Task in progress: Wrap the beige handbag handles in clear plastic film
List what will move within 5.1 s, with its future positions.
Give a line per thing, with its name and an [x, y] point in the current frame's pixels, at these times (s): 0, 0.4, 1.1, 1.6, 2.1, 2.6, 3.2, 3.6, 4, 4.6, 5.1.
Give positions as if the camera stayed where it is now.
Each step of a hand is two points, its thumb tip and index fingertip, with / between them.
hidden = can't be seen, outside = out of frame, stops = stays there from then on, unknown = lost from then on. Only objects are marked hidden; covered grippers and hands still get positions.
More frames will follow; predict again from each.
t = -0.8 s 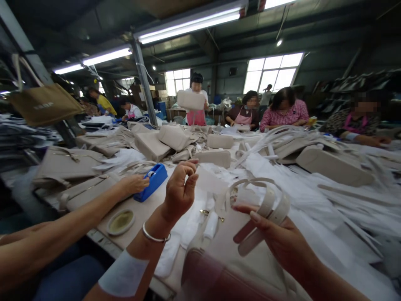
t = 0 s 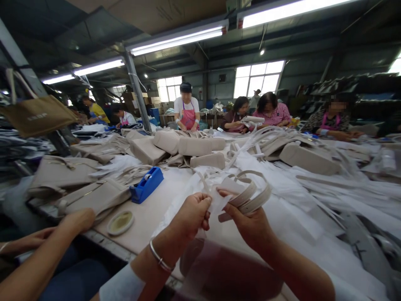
beige handbag with straps: [232, 251] [232, 251] [227, 240] [224, 232] [235, 242] [240, 239] [239, 245] [240, 253] [240, 252] [232, 243] [240, 248]
clear plastic sleeve: [210, 234] [209, 229] [207, 233] [205, 235] [211, 246] [196, 248] [195, 254] [200, 260] [197, 261] [203, 253] [201, 259]
left hand: [215, 196]/[212, 203] [207, 245]/[202, 246] unknown
right hand: [223, 202]/[220, 194] [236, 196]/[238, 197] unknown

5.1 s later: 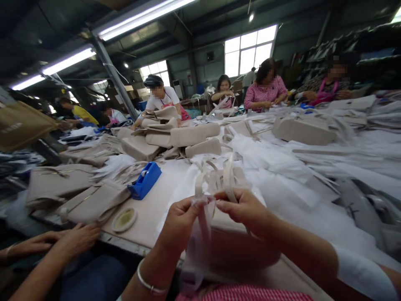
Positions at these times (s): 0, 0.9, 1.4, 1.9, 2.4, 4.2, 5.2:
beige handbag with straps: [235, 230] [233, 226] [239, 223] [239, 232] [236, 233] [239, 226] [242, 224]
clear plastic sleeve: [197, 247] [192, 247] [198, 243] [198, 246] [193, 250] [205, 241] [211, 226]
left hand: [204, 202]/[209, 201] [210, 203]/[211, 208] [216, 212]/[214, 219] [216, 209]/[217, 219] [210, 212]/[210, 222] [213, 208]/[215, 198] [206, 213]/[206, 215]
right hand: [215, 201]/[213, 201] [233, 181]/[223, 197] [233, 174]/[224, 176] [220, 202]/[204, 197] [216, 188]/[207, 194] [221, 182]/[213, 183] [219, 163]/[211, 167]

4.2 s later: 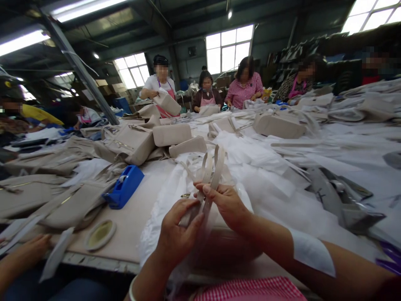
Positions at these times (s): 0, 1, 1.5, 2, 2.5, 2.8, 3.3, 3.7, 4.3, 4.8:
beige handbag with straps: [226, 230] [229, 226] [223, 232] [220, 206] [222, 212] [219, 208] [214, 212] [220, 232] [222, 237] [224, 234]
clear plastic sleeve: [191, 251] [198, 233] [186, 249] [201, 203] [201, 208] [200, 205] [189, 207] [192, 223] [192, 240] [192, 231]
left hand: [199, 212]/[200, 202] [191, 219]/[192, 220] [189, 212]/[193, 216] [194, 196]/[197, 203] [197, 190]/[199, 194] [196, 186]/[199, 190] [200, 176]/[202, 178] [199, 184]/[197, 193] [213, 205]/[214, 206] [209, 195]/[209, 200]
right hand: [205, 185]/[198, 186] [204, 164]/[196, 168] [204, 169]/[194, 172] [205, 167]/[198, 172] [209, 169]/[200, 174] [208, 170]/[201, 176] [204, 181]/[200, 187] [202, 175]/[200, 177] [200, 176]/[197, 180] [202, 178]/[202, 196]

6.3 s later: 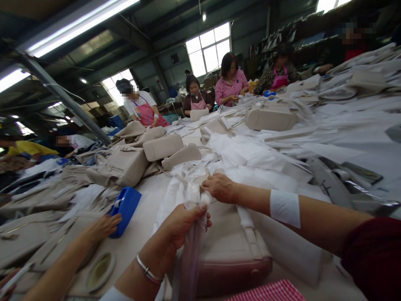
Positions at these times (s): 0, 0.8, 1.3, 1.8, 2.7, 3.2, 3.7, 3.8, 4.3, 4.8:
beige handbag with straps: [226, 242] [223, 241] [224, 245] [224, 251] [224, 253] [222, 252] [226, 248] [226, 248] [226, 245] [222, 249]
clear plastic sleeve: [193, 238] [190, 242] [186, 257] [179, 261] [185, 262] [184, 250] [187, 241] [189, 240] [189, 237] [187, 200]
left hand: [209, 204]/[207, 212] [200, 196]/[202, 200] [198, 182]/[201, 187] [188, 250]/[195, 252] [197, 223]/[201, 232] [197, 221]/[199, 235] [198, 200]/[200, 209] [199, 199]/[201, 208] [197, 204]/[200, 217] [192, 212]/[190, 223]
right hand: [207, 193]/[205, 193] [208, 185]/[203, 178] [184, 231]/[184, 228] [179, 194]/[184, 186] [178, 195]/[178, 192] [178, 180]/[181, 178] [179, 185]/[182, 182] [183, 183]/[185, 180] [183, 181]/[188, 178] [191, 172]/[191, 171]

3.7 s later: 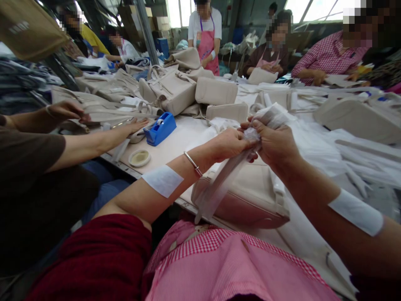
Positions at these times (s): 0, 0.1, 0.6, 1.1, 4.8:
beige handbag with straps: [244, 192] [245, 193] [243, 191] [233, 192] [317, 92]
clear plastic sleeve: [229, 167] [230, 168] [228, 167] [243, 140] hidden
beige handbag with straps: [216, 91] [216, 91] [216, 91] [216, 91] [237, 30]
left hand: [259, 143]/[258, 151] [261, 142]/[258, 151] [251, 147]/[250, 158] [249, 149]/[241, 156] outside/[213, 26]

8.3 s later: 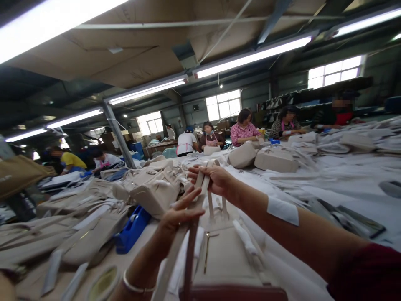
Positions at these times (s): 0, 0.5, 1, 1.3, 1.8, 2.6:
beige handbag with straps: [226, 259] [230, 269] [226, 273] [222, 270] [213, 260] [211, 257]
clear plastic sleeve: hidden [168, 242] [168, 242] [168, 242] [176, 240] [182, 236]
left hand: [197, 219]/[199, 208] [217, 236]/[220, 239] [215, 236]/[216, 244] [215, 249]/[218, 264] [189, 252]/[187, 250] [179, 224]/[179, 227]
right hand: [199, 168]/[195, 165] [216, 168]/[212, 166] [206, 215]/[205, 211] [207, 227]/[206, 223] [213, 230]/[214, 231] [212, 228]/[214, 232]

